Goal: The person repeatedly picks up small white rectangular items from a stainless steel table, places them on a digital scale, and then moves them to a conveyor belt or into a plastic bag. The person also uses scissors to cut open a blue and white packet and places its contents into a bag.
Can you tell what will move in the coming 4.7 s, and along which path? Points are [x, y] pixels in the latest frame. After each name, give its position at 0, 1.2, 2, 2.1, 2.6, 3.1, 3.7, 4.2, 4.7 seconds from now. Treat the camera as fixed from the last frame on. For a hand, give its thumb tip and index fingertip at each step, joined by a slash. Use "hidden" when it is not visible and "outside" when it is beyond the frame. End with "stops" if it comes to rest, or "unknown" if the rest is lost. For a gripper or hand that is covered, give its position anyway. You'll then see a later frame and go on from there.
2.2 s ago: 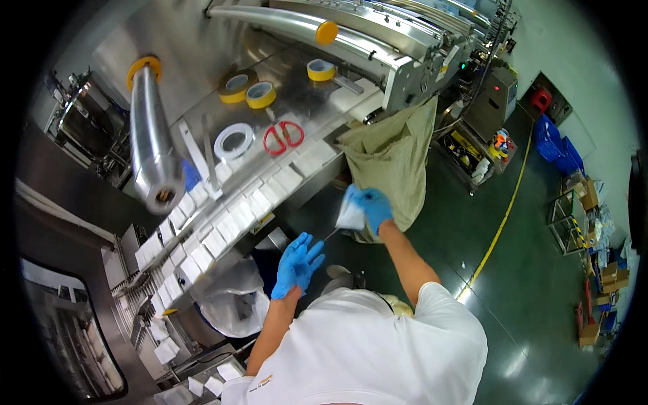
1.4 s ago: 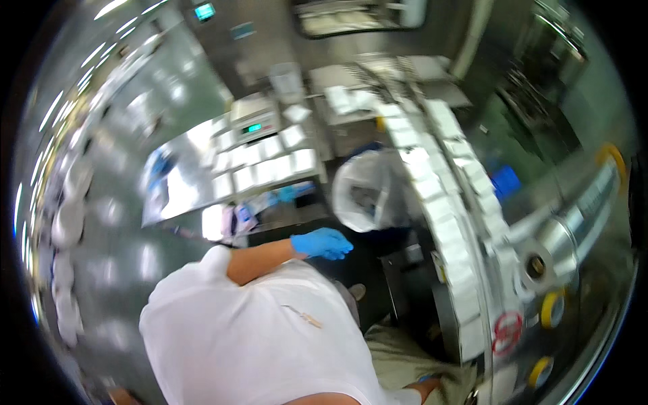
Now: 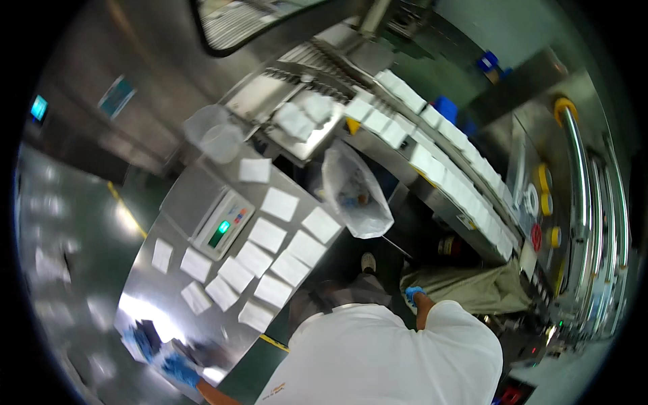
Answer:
blue and white packet: [167, 354] [391, 268] [394, 280] [397, 283] [442, 280] [438, 265] [437, 242] [435, 255] [414, 261]
left hand: [164, 355]/[155, 359] [397, 269]/[399, 265] [397, 274]/[398, 269] [401, 278]/[402, 269] [429, 286]/[431, 270] [421, 279]/[423, 259] [419, 241]/[420, 232] [418, 256]/[416, 239] [414, 266]/[412, 242]
right hand: [401, 299]/[400, 301] [386, 299]/[382, 305] [399, 276]/[397, 271] [404, 277]/[403, 274] [462, 283]/[456, 280] [457, 269]/[454, 264] [450, 241]/[454, 242] [448, 255]/[451, 256] [530, 248]/[533, 244]

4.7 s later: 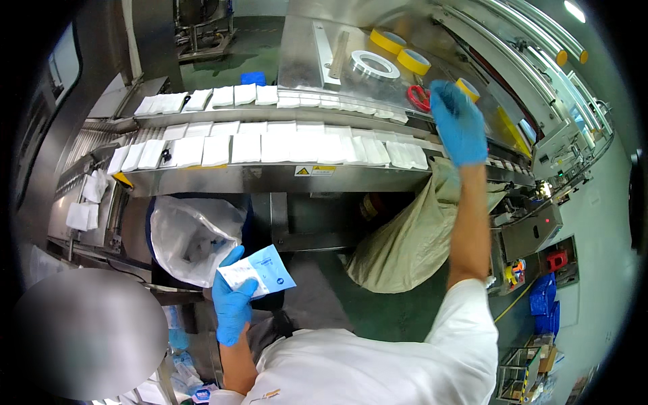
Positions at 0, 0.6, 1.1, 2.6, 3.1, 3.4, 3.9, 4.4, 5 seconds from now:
blue and white packet: [256, 272] [249, 272] [248, 275] [242, 293] [271, 293] [278, 291] [277, 299] [255, 281] [272, 298]
red-handled scissors: [419, 96] [476, 128] [347, 268] [442, 133] [420, 93] stops
left hand: [256, 281]/[238, 251] [246, 281]/[222, 247] [246, 284]/[220, 242] [239, 301]/[224, 264] [267, 301]/[253, 259] [268, 293]/[271, 260] [266, 286]/[274, 273] [233, 249]/[251, 251] [237, 284]/[241, 273]
right hand: [426, 107]/[428, 99] [470, 128]/[467, 126] [363, 300]/[351, 263] [440, 153]/[447, 137] [423, 85]/[429, 79] [309, 284]/[281, 262] [287, 292]/[279, 277] [290, 303]/[288, 301] [259, 298]/[250, 272]

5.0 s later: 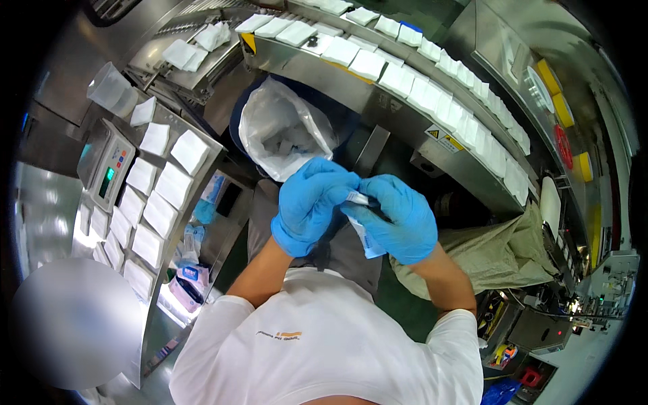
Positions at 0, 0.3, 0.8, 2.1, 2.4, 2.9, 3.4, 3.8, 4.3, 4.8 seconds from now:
blue and white packet: [366, 225] [333, 213] [303, 214] [308, 187] [387, 208] [527, 250] hidden hidden hidden hidden
blue and white packet: hidden hidden [104, 331] [104, 331] [104, 331] [104, 331] [104, 331] [104, 331] [198, 231] [304, 255]
folded white wipe: [357, 198] [370, 172] [357, 181] hidden hidden hidden hidden hidden hidden hidden
left hand: [345, 191]/[352, 182] [305, 169]/[317, 170] [338, 178]/[344, 174] [295, 166]/[301, 155] [378, 191]/[381, 171] [316, 218]/[316, 203] [117, 279]/[113, 276] [112, 327]/[104, 344] [212, 235]/[171, 207] [303, 235]/[303, 229]
right hand: [349, 218]/[358, 188] [392, 179]/[392, 169] [384, 148]/[368, 155] [366, 61]/[364, 63] [378, 228]/[377, 217] [523, 239]/[522, 242] [419, 162]/[420, 159] [411, 165]/[412, 160] [290, 220]/[286, 193] [311, 250]/[319, 234]

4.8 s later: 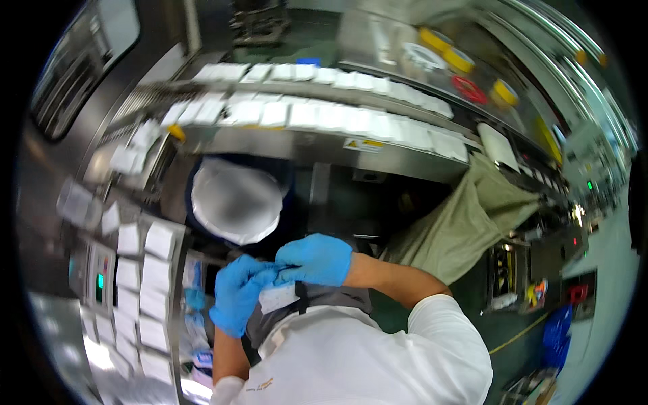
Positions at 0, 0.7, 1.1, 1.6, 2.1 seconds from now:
blue and white packet: [277, 291] [306, 282] [306, 254] [284, 265] [240, 257]
red-handled scissors: [467, 87] [467, 87] [467, 87] [469, 91] [438, 182]
left hand: [271, 276]/[269, 271] [291, 246]/[296, 253] [305, 247]/[301, 238] [288, 262]/[281, 249] [255, 252]/[248, 232]
right hand: [282, 284]/[285, 270] [302, 265]/[303, 260] [340, 204]/[340, 213] [467, 86]/[474, 89] [436, 186]/[428, 169]

